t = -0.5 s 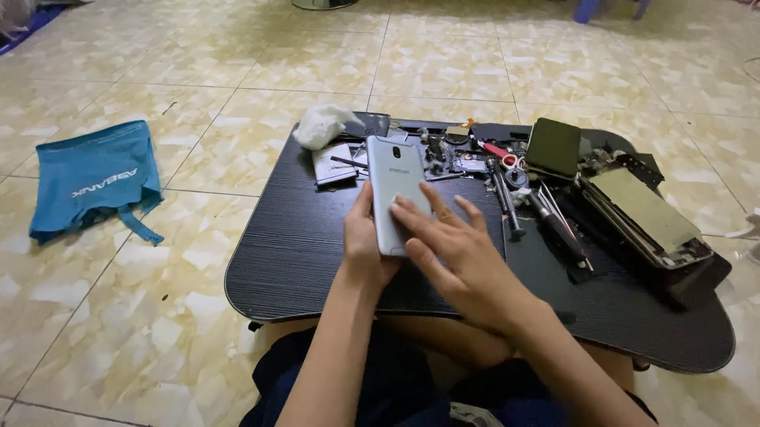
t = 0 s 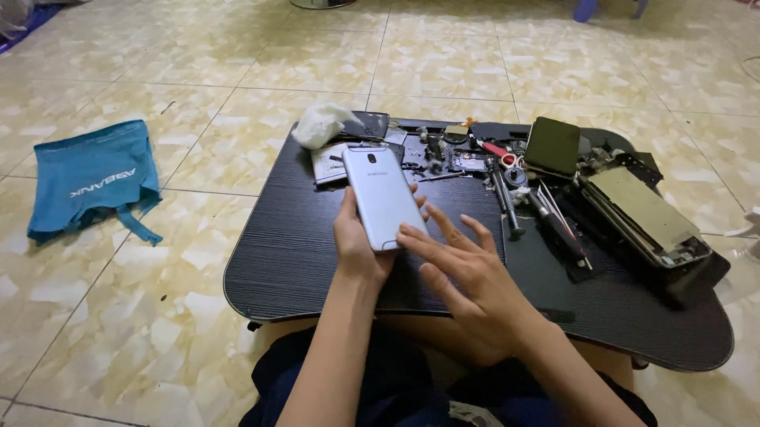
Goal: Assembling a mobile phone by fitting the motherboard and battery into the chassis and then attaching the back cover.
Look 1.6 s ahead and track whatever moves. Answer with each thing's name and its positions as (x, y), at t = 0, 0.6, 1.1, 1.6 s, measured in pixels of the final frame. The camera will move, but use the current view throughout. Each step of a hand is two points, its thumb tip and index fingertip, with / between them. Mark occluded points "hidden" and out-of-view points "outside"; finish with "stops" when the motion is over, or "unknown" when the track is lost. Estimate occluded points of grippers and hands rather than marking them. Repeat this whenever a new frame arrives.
light blue Samsung phone: (384, 197) (407, 198) (414, 204) (378, 195)
left hand: (350, 190)/(382, 165) (368, 188)/(399, 169) (375, 183)/(409, 181) (334, 180)/(385, 167)
right hand: (425, 267)/(397, 239) (438, 225)/(424, 198) (445, 207)/(428, 176) (429, 267)/(409, 229)

